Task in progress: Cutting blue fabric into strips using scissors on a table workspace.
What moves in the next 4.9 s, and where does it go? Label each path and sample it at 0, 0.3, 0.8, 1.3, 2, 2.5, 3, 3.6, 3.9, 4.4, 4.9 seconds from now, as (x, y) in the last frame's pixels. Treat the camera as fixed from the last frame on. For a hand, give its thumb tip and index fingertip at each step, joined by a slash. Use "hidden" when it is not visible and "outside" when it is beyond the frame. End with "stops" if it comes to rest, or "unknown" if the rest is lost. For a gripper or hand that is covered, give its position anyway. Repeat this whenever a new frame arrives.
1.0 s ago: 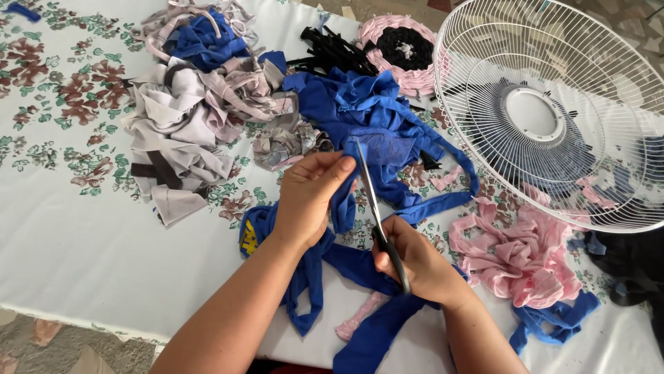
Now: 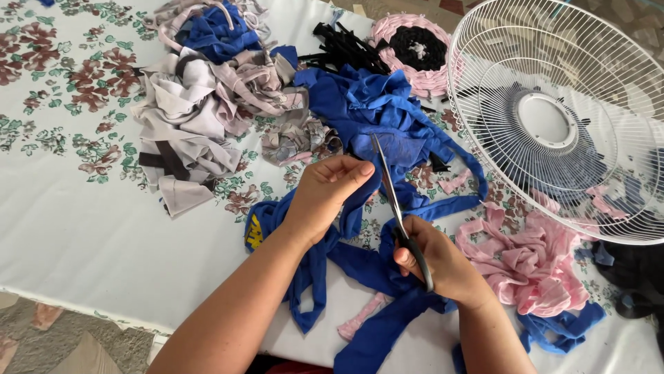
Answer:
black-handled scissors: (399, 223) (402, 223) (473, 186) (424, 216) (455, 200) (456, 199) (487, 196) (451, 205) (466, 196) (412, 224) (408, 219)
long blue fabric strip: (354, 208) (353, 207) (407, 222) (362, 212) (406, 228) (405, 226) (415, 222) (409, 230) (401, 212) (379, 190) (380, 189)
left hand: (367, 172)/(370, 176) (369, 179)/(371, 182) (392, 201)/(392, 200) (395, 218)/(393, 212) (401, 229)/(398, 221) (405, 221)/(402, 216) (406, 226)/(406, 220) (410, 226)/(407, 222) (397, 207)/(399, 204) (380, 181)/(379, 179) (381, 182)/(381, 180)
right hand: (397, 255)/(401, 249) (411, 259)/(397, 250) (423, 247)/(423, 241) (419, 242)/(429, 225) (415, 221)/(443, 212) (409, 219)/(439, 212) (431, 212)/(458, 204) (412, 226)/(440, 214) (432, 223)/(446, 207) (393, 251)/(401, 231) (391, 249)/(405, 245)

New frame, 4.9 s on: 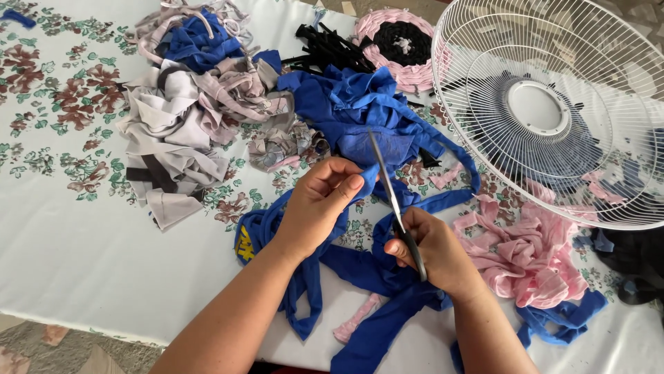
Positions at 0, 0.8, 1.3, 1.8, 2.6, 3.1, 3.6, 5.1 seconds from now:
black-handled scissors: (397, 215) (446, 199) (434, 206) (399, 206) (399, 211) (455, 180) stops
long blue fabric strip: (364, 187) (395, 219) (381, 211) (351, 198) (352, 198) (378, 193) (394, 216) (389, 227)
left hand: (365, 179)/(365, 177) (397, 219)/(393, 212) (388, 204)/(393, 195) (369, 197)/(372, 190) (369, 194)/(369, 192) (374, 196)/(367, 170) (405, 232)/(383, 188) (383, 206)/(395, 209)
right hand: (383, 246)/(398, 241) (393, 223)/(420, 209) (399, 232)/(424, 208) (384, 248)/(419, 214) (388, 242)/(422, 228) (455, 201)/(476, 196) (407, 213)/(407, 212) (401, 217)/(421, 196)

